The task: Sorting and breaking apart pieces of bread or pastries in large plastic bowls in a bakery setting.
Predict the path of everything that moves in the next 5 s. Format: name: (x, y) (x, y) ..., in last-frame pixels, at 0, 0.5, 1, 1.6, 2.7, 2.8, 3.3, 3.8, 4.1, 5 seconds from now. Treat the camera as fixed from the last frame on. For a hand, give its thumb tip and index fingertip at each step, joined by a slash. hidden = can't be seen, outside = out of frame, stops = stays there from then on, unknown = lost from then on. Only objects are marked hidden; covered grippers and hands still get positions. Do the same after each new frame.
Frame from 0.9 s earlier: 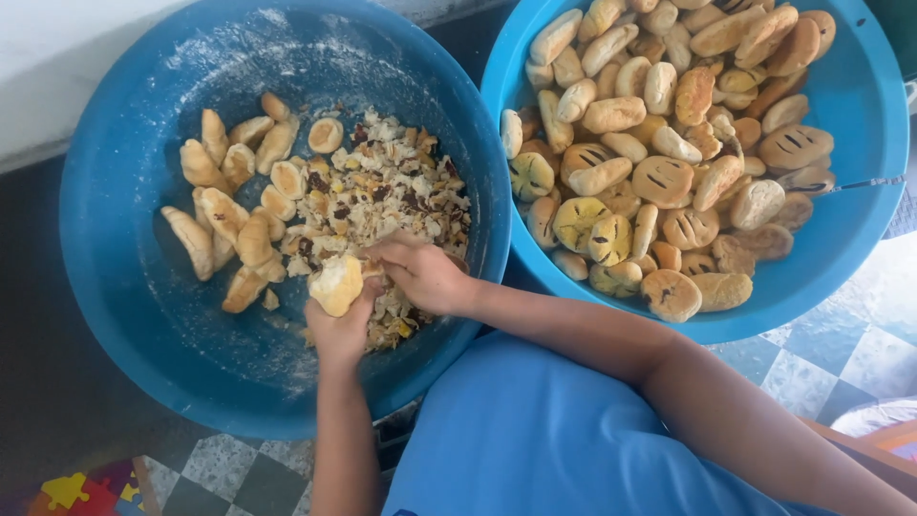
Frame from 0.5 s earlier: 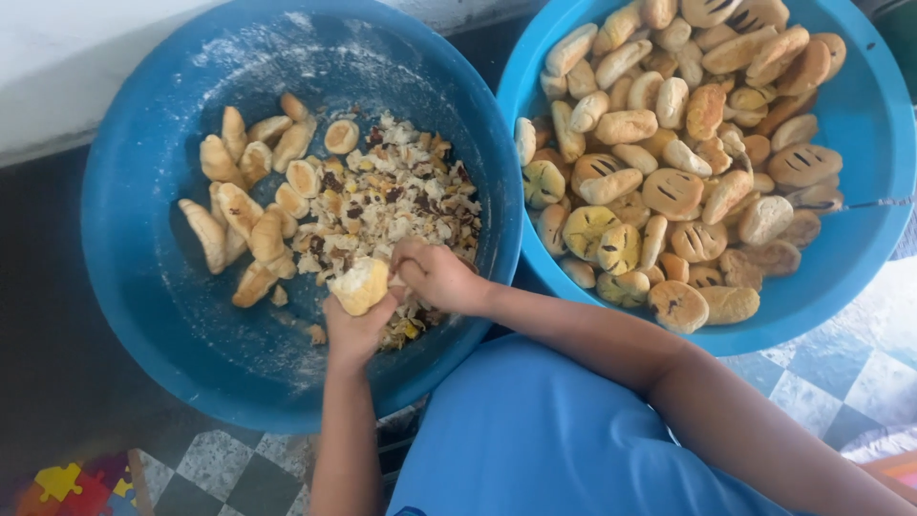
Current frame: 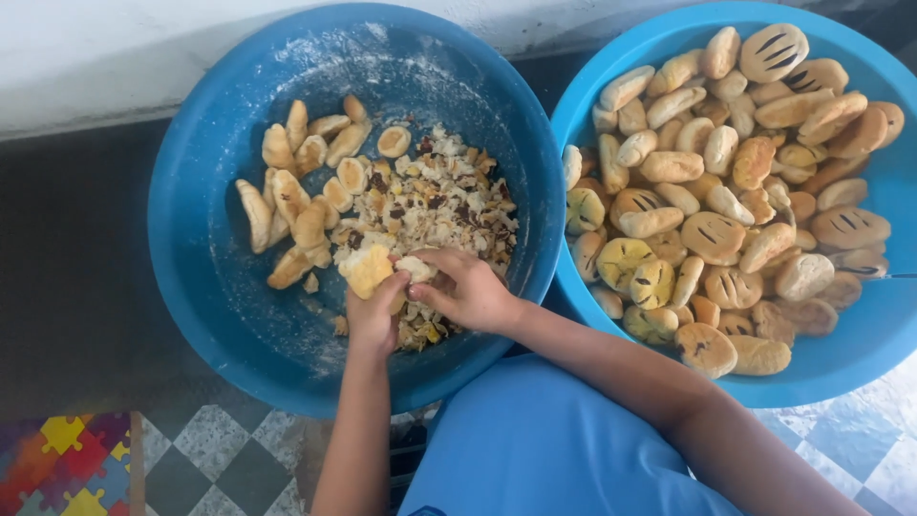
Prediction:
pale golden piece of bread roll: (371, 269) (395, 270) (436, 275) (416, 269) (421, 273) (426, 279) (407, 273) (421, 287) (416, 286) (429, 288)
left hand: (412, 273)/(389, 259) (431, 279)/(411, 262) (451, 285)/(439, 279) (427, 277)/(409, 245) (440, 277)/(430, 257) (441, 291)/(439, 265) (422, 289)/(412, 261) (440, 287)/(413, 270) (437, 310)/(420, 281) (449, 293)/(427, 280)
right hand: (416, 284)/(412, 250) (454, 255)/(431, 247) (440, 285)/(444, 262) (437, 261)/(418, 242) (422, 280)/(417, 248) (437, 268)/(427, 257) (472, 235)/(451, 222) (428, 273)/(422, 264) (434, 281)/(423, 272) (438, 282)/(432, 268)

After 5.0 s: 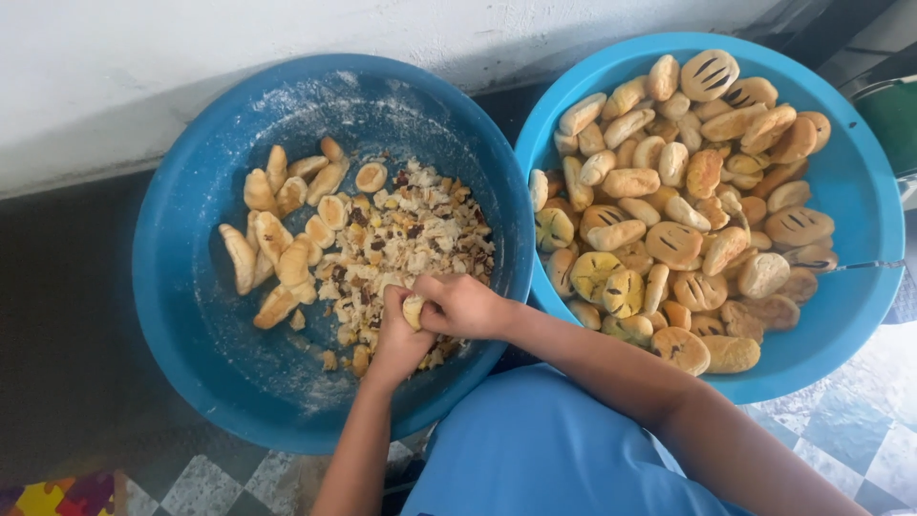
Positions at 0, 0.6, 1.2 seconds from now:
pale golden piece of bread roll: (414, 311) (401, 290) (401, 306)
left hand: (434, 315)/(412, 304) (385, 287)/(389, 274) (377, 282)/(399, 282)
right hand: (422, 305)/(415, 292) (415, 289)/(401, 269) (427, 286)/(406, 284)

